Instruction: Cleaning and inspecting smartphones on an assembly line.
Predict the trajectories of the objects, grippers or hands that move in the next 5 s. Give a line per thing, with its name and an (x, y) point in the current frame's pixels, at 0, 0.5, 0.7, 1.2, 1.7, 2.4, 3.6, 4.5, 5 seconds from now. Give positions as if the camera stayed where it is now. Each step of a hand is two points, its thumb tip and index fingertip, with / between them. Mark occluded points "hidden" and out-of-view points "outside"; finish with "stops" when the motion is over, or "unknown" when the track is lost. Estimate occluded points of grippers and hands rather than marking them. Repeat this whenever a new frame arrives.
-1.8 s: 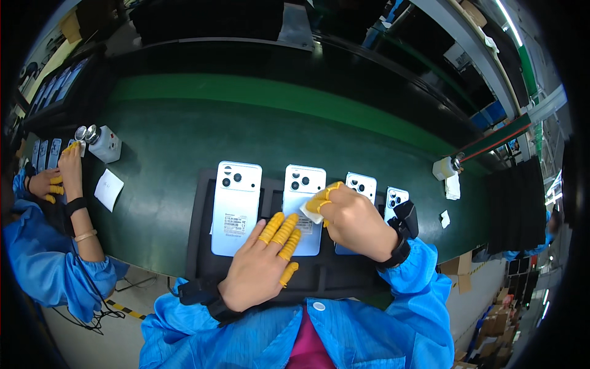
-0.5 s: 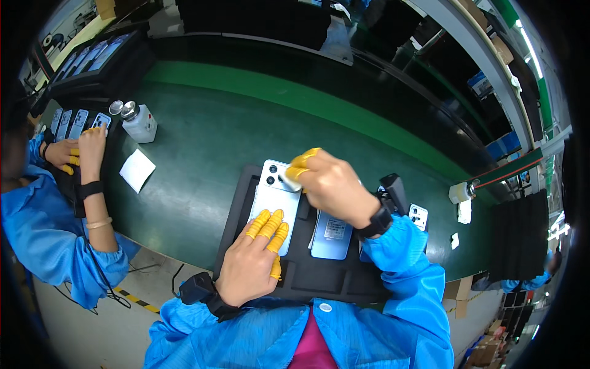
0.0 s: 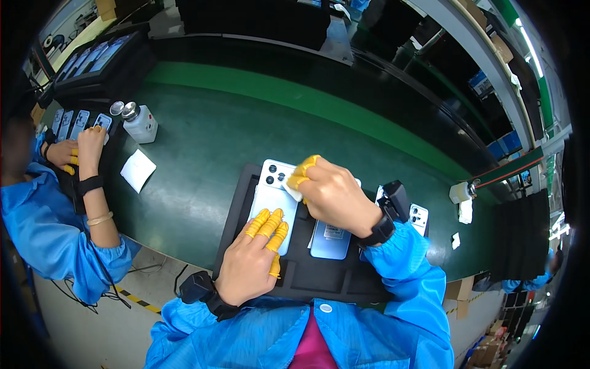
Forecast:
small white folded wipe: (292, 188) (287, 198) (301, 196) (434, 219) (441, 227) stops
white cleaning cloth: hidden hidden hidden (510, 78) (510, 78) (464, 221) (427, 205) (411, 227) (403, 215)
left hand: (271, 256)/(285, 228) (268, 254)/(283, 228) (267, 251)/(283, 226) (259, 244)/(271, 223) (252, 241)/(267, 221) (254, 240)/(263, 220) (380, 269)/(398, 250) (381, 274)/(392, 258) (385, 274)/(391, 259)
right hand: (308, 193)/(301, 188) (303, 206)/(293, 197) (314, 209)/(310, 204) (437, 227)/(436, 222) (511, 105)/(522, 87) (469, 224)/(466, 218) (434, 214)/(433, 205) (417, 238)/(415, 229) (411, 229)/(409, 220)

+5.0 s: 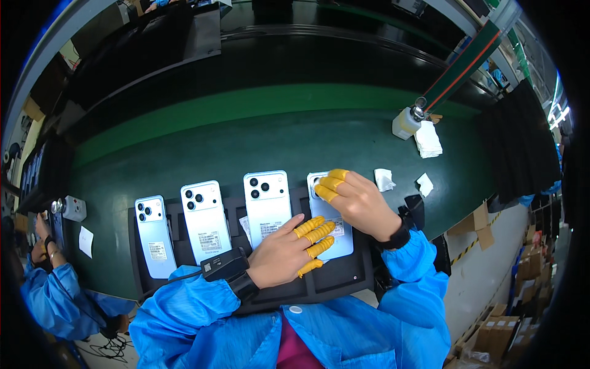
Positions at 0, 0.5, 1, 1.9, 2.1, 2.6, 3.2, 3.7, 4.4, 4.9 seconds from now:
white cleaning cloth: (316, 187) (321, 203) (252, 180) (280, 201) (216, 196) (218, 207) (216, 189) (197, 203) (148, 205) (155, 222)
left hand: (320, 264)/(327, 242) (318, 263)/(326, 243) (282, 269)/(283, 238) (266, 265)/(280, 239) (231, 271)/(233, 242) (232, 273)/(229, 245) (233, 274)/(228, 244) (234, 273)/(229, 245) (194, 275)/(183, 248) (190, 284)/(182, 249)
right hand: (334, 201)/(323, 191) (337, 217)/(328, 207) (275, 196)/(262, 186) (300, 212)/(283, 205) (236, 204)/(220, 197) (232, 218)/(223, 213) (233, 195)/(224, 192) (215, 215)/(205, 209) (161, 211)/(152, 207) (169, 229)/(158, 224)

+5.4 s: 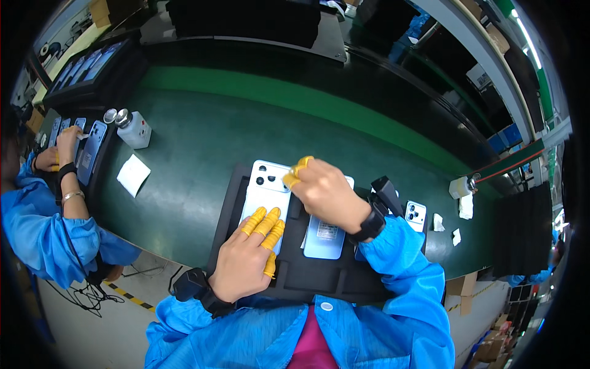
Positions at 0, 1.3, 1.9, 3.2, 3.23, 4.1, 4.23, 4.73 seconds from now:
black foam tray: (319, 247) (319, 247) (319, 247) (327, 239) (328, 239) (332, 241) stops
light blue smartphone: (414, 222) (414, 222) (414, 222) (409, 237) stops
white cleaning cloth: (288, 180) (486, 154) (513, 82) hidden hidden hidden hidden hidden
left hand: (267, 256)/(280, 226) (254, 246)/(268, 223) (255, 245)/(267, 224) (208, 219)/(197, 209) (208, 218)/(198, 209) (208, 220)/(196, 208) (208, 221)/(196, 208) (216, 223)/(206, 207)
right hand: (303, 193)/(292, 186) (492, 165)/(491, 155) (517, 98)/(516, 75) (408, 260)/(417, 256) stops

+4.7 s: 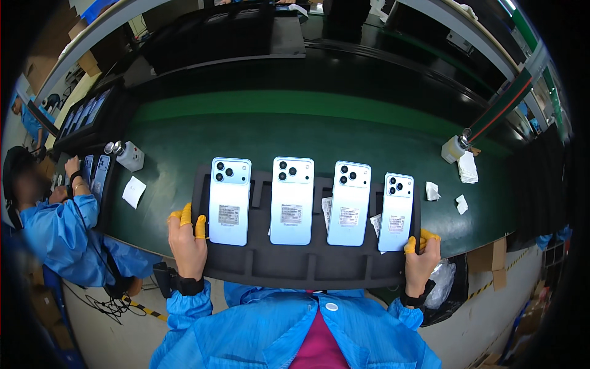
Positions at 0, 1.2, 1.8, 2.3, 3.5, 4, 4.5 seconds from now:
light blue smartphone: (230, 201) (232, 202) (232, 202) (232, 202) (234, 203) (247, 211) (249, 239)
light blue smartphone: (395, 212) (392, 210) (392, 210) (392, 210) (393, 216) (415, 216) (398, 219)
left hand: (200, 220)/(189, 207) (205, 179)/(188, 162) (242, 186)/(215, 137) (252, 205)/(216, 163) (242, 171)/(217, 158) (240, 187)/(210, 146) (258, 259)/(215, 200)
right hand: (411, 241)/(421, 236) (394, 180)/(411, 160) (392, 195)/(387, 178) (269, 159)/(253, 153) (380, 175)/(405, 162) (397, 225)/(446, 178) (382, 245)/(435, 188)

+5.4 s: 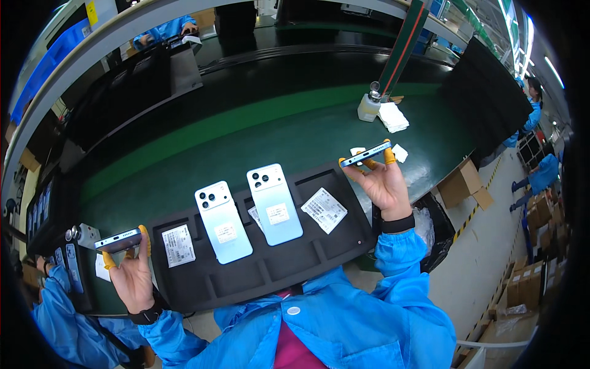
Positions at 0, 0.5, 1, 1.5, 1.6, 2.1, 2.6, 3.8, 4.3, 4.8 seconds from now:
light blue smartphone: (122, 242) (138, 236) (136, 256) (152, 254) stops
light blue smartphone: (223, 222) (223, 222) (223, 222) (223, 222) (225, 223) (222, 229) (202, 211) (193, 209) (196, 210) (213, 222)
light blue smartphone: (274, 204) (274, 204) (274, 204) (281, 209) (274, 212) (256, 213) (264, 196) (305, 156) (306, 149) (284, 187)
light blue smartphone: (366, 155) (342, 176) (334, 219) stops
left hand: (104, 246)/(121, 231) (121, 237)/(147, 223) (158, 232)/(124, 214) (209, 197)/(177, 183) (224, 190)/(186, 180) (243, 253)/(207, 192) (231, 227)/(197, 183) (156, 201)/(191, 201) (156, 201)/(192, 201) (216, 205)/(182, 179)
right hand: (386, 142)/(360, 148) (346, 163)/(366, 130) (322, 204)/(333, 169) (259, 186)/(268, 158) (252, 182)/(259, 142) (260, 242)/(252, 177) (264, 210)/(270, 149) (323, 130)/(305, 142) (325, 132)/(305, 141) (282, 169)/(298, 134)

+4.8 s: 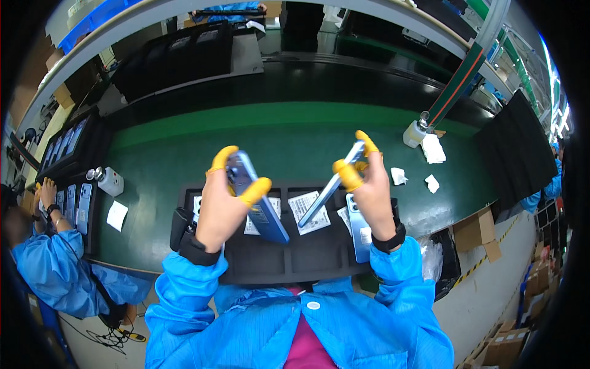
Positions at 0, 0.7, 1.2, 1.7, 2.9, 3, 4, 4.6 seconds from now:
black foam tray: (289, 232) (289, 232) (277, 227) (295, 224) (470, 249) (471, 243) (474, 177) (474, 177)
light blue smartphone: (198, 210) (198, 210) (203, 225) (221, 216) (464, 200) (467, 195) (466, 142) (466, 142)
light blue smartphone: (257, 199) (261, 233) (246, 228) (264, 220) (469, 230) (471, 224) (472, 161) (472, 161)
light blue smartphone: (331, 185) (313, 234) (300, 232) (319, 226) (474, 263) (475, 257) (478, 184) (478, 184)
light blue smartphone: (360, 228) (360, 228) (352, 229) (369, 227) (474, 297) (475, 291) (482, 213) (482, 213)
small white crumpled wipe: (431, 184) (431, 184) (431, 184) (431, 184) (431, 184) (431, 184) (431, 184) (428, 159)
left hand: (265, 184)/(237, 150) (194, 217)/(175, 203) (168, 234)/(162, 224) (182, 234)/(179, 219) (394, 225)/(401, 209) (386, 225)/(393, 210) (251, 222)/(255, 201) (206, 228)/(207, 214)
right hand: (336, 168)/(355, 140) (383, 206)/(398, 198) (381, 247)/(392, 247) (407, 242)/(390, 249) (467, 318)/(466, 313) (470, 309)/(469, 304) (462, 201)/(469, 200) (427, 162)/(427, 157)

